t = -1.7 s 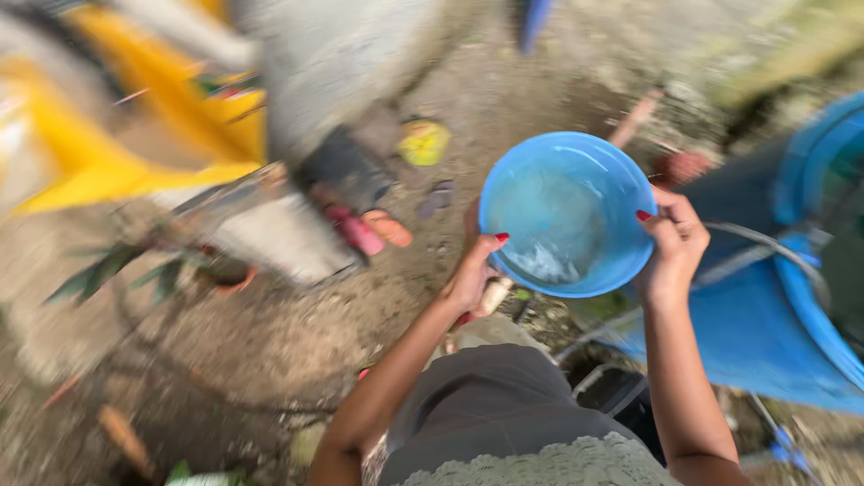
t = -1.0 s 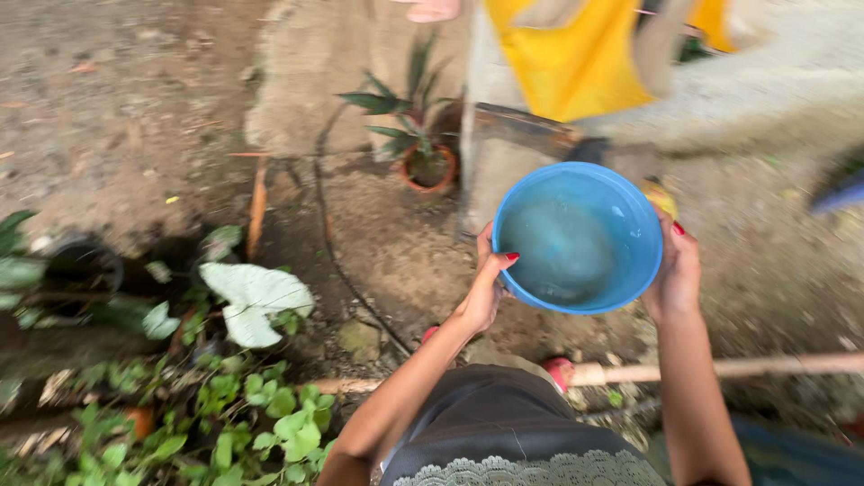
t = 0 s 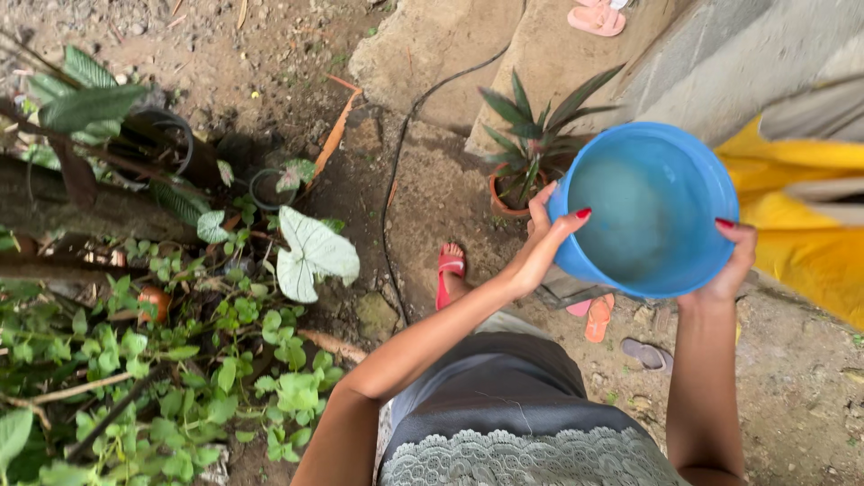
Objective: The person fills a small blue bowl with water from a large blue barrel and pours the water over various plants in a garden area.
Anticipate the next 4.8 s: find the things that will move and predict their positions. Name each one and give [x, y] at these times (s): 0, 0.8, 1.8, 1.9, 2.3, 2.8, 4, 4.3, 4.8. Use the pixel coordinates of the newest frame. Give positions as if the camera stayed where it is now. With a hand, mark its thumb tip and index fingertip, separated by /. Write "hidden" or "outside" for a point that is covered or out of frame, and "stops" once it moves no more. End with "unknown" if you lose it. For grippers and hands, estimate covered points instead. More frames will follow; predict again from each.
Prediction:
small blue plastic bowl: [645, 211] [607, 52] outside outside outside outside outside outside outside
left hand: [577, 214]/[549, 188] [557, 41]/[526, 48] outside outside outside outside outside outside outside
right hand: [728, 227]/[700, 199] [677, 50]/[651, 44] outside outside outside outside outside outside outside

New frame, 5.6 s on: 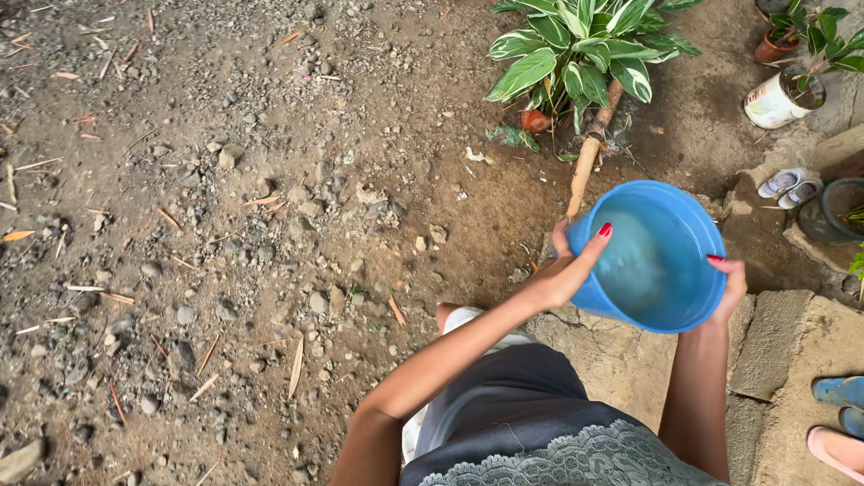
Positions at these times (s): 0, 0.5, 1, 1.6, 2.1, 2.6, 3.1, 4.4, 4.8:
small blue plastic bowl: [647, 257] [596, 157] [549, 52] outside outside outside outside outside outside
left hand: [601, 230]/[554, 221] [546, 105]/[522, 120] outside/[484, 23] outside outside outside outside outside outside
right hand: [721, 260]/[698, 245] [664, 168]/[649, 156] [609, 65]/[599, 64] outside outside outside outside outside outside

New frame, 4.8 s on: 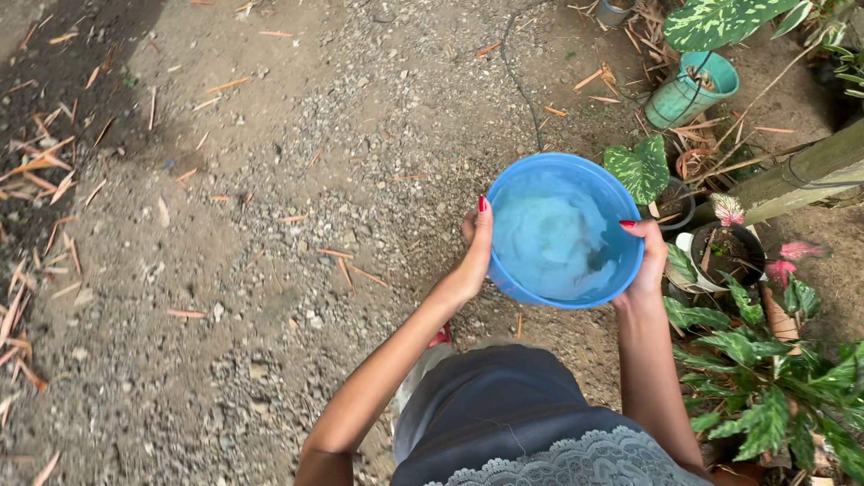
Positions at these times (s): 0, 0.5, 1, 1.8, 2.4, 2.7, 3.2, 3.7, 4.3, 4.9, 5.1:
small blue plastic bowl: [563, 231] [522, 145] [511, 70] outside outside outside outside outside outside outside outside
left hand: [481, 209]/[483, 207] [448, 117]/[460, 133] [453, 40]/[465, 61] outside outside outside outside outside outside outside outside
right hand: [634, 223]/[603, 213] [580, 131]/[559, 128] [558, 55]/[545, 62] outside outside outside outside outside outside outside outside

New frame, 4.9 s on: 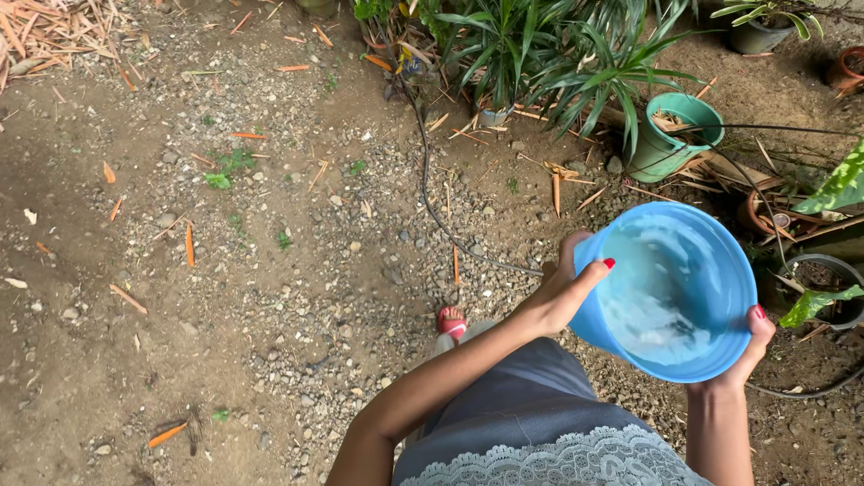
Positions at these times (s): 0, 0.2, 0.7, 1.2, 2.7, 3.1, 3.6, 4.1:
small blue plastic bowl: [666, 293] [641, 258] [566, 189] [502, 145] outside outside outside outside
left hand: [605, 264]/[581, 234] [578, 226]/[561, 203] [502, 138]/[501, 141] [442, 85]/[448, 105] outside outside outside outside
right hand: [760, 307]/[726, 275] [731, 270]/[695, 247] [646, 197]/[624, 202] [571, 153]/[562, 153] outside outside outside outside

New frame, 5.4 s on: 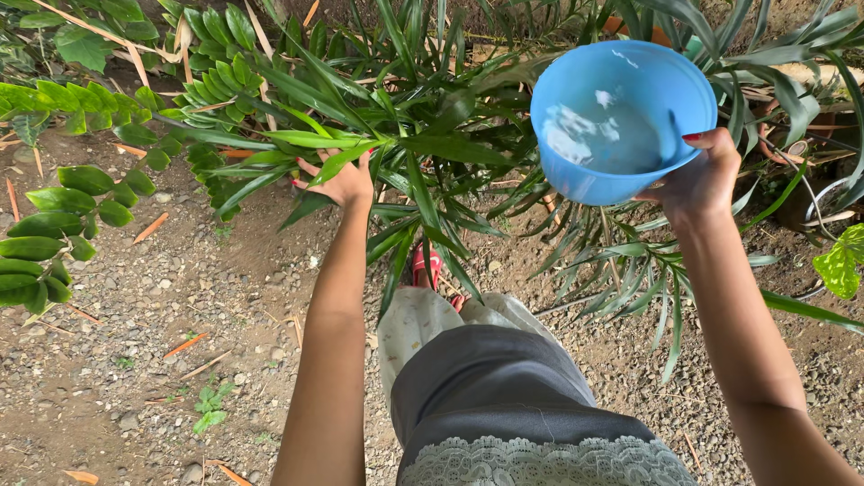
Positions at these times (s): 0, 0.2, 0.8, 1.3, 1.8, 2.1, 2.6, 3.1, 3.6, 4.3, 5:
small blue plastic bowl: [622, 121] [632, 122] [638, 127] [635, 120] [635, 112] [639, 113] [646, 112] [652, 103] [680, 89] [719, 111] [723, 226]
left hand: [366, 149]/[318, 135] [369, 149]/[317, 135] [357, 172]/[303, 168] [349, 200]/[301, 204] [356, 187]/[305, 186] [372, 174]/[317, 168] [376, 149]/[320, 141] [372, 153]/[319, 145] [377, 165]/[322, 158] [437, 152]/[395, 128] [384, 238]/[349, 230]
right hand: [695, 135]/[663, 111] [708, 136]/[675, 109] [712, 137]/[682, 113] [710, 128]/[682, 108] [709, 122]/[682, 105] [714, 122]/[690, 101] [723, 122]/[700, 102] [732, 106]/[715, 82] [770, 91]/[745, 68] [839, 108]/[802, 82] [733, 253]/[714, 170]

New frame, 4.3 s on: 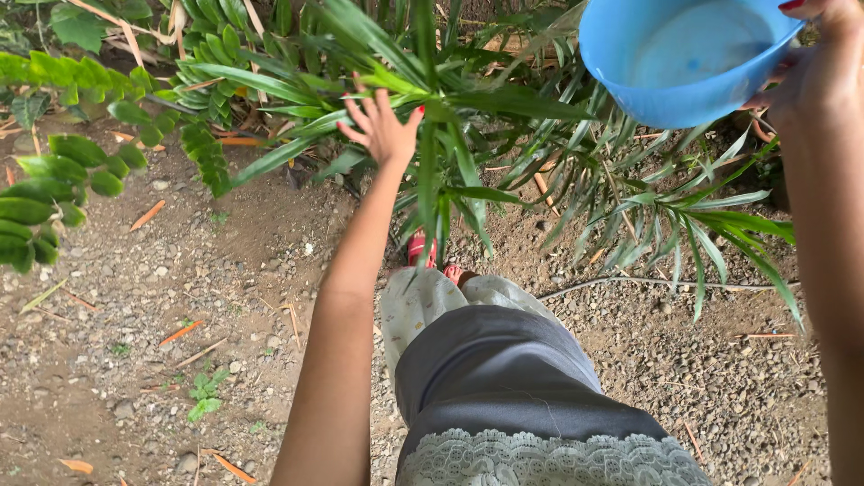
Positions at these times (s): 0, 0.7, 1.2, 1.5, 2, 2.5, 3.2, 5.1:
small blue plastic bowl: [691, 40] [692, 141] [631, 257] [576, 285] [411, 326] [310, 360] [416, 315] [413, 183]
left hand: [421, 112]/[380, 89] [367, 192]/[332, 183] [348, 282]/[321, 285] [333, 285]/[300, 291] [244, 333]/[214, 342] [176, 328]/[133, 330] [267, 277]/[246, 257] unknown
right hand: [803, 16]/[772, 7] [699, 159]/[684, 89] [622, 290]/[610, 195] [567, 319]/[557, 220] [409, 371]/[405, 263] [315, 417]/[324, 307] [446, 351]/[454, 316] [436, 210]/[442, 215]

